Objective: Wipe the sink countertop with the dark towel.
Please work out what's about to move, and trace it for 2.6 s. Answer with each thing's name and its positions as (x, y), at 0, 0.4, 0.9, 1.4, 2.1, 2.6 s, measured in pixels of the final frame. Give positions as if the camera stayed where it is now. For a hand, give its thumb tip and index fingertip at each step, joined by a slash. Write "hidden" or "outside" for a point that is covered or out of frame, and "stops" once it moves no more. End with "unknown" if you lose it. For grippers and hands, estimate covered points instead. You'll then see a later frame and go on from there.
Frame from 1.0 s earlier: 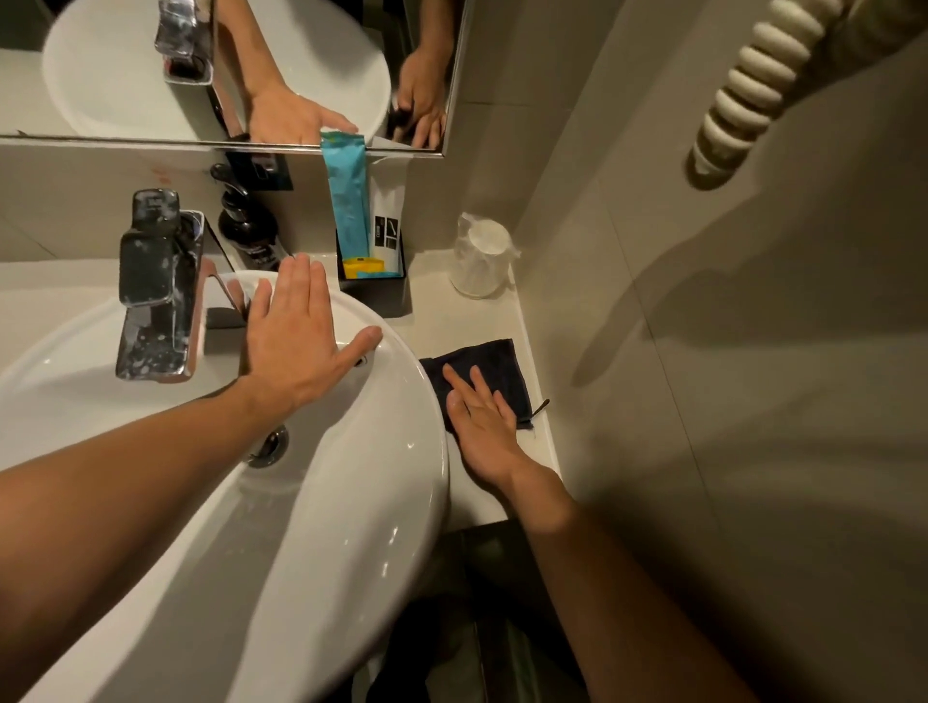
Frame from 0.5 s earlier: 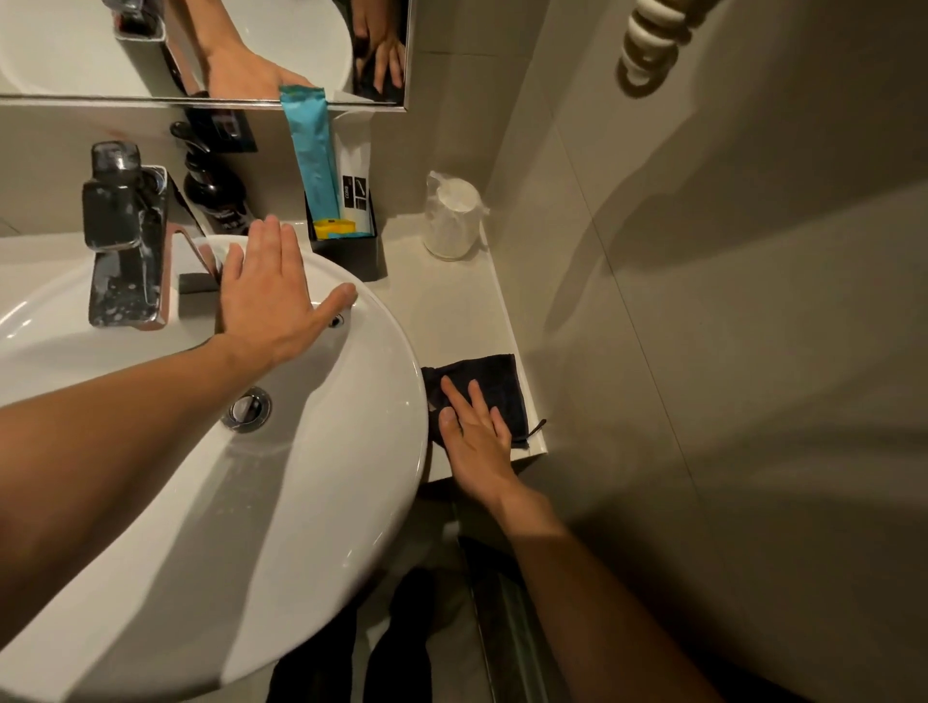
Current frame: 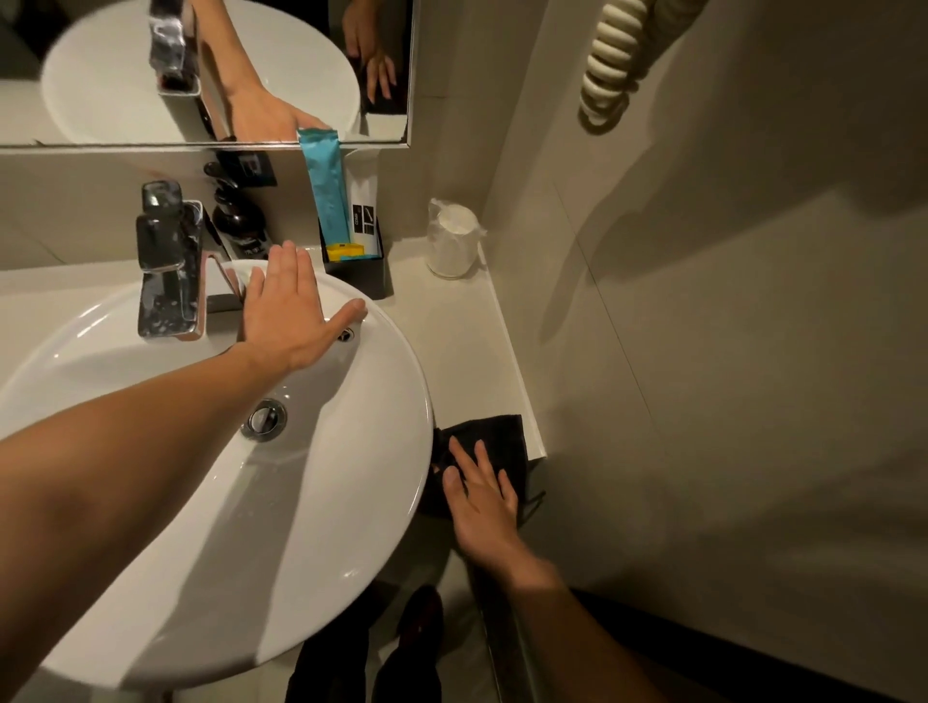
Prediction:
dark folded towel: (477, 461) (474, 577) (323, 554) (182, 653) (234, 654) (225, 671)
left hand: (361, 299)/(300, 250) (339, 346)/(301, 315) (214, 539)/(290, 507) (93, 655)/(119, 630) (159, 666)/(141, 622) (193, 699)/(187, 600)
right hand: (451, 466)/(439, 446) (520, 489)/(466, 508) (390, 443)/(292, 498) (229, 600)/(206, 586) (281, 628)/(308, 558) (239, 699)/(249, 585)

